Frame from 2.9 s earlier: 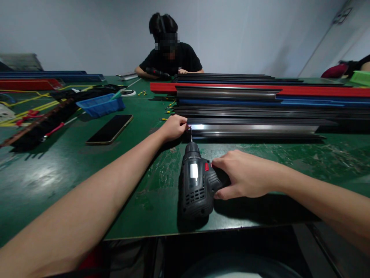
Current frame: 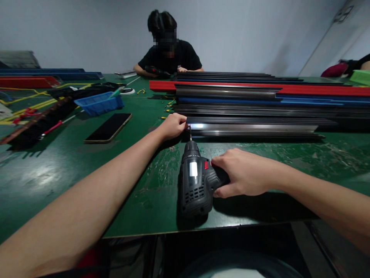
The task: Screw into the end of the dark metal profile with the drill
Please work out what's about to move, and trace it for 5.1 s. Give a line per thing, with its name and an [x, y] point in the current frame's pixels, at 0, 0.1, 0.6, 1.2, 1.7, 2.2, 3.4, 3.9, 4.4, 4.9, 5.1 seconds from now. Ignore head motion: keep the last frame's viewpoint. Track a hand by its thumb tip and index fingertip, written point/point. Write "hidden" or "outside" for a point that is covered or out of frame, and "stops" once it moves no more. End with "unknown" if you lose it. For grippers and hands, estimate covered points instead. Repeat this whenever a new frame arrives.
right hand: [213, 195]/[221, 179] [213, 196]/[221, 179] [213, 196]/[219, 177] [215, 200]/[221, 179] [217, 202]/[222, 179] [216, 202]/[222, 180] [212, 201]/[218, 177] [213, 198]/[220, 178] stops

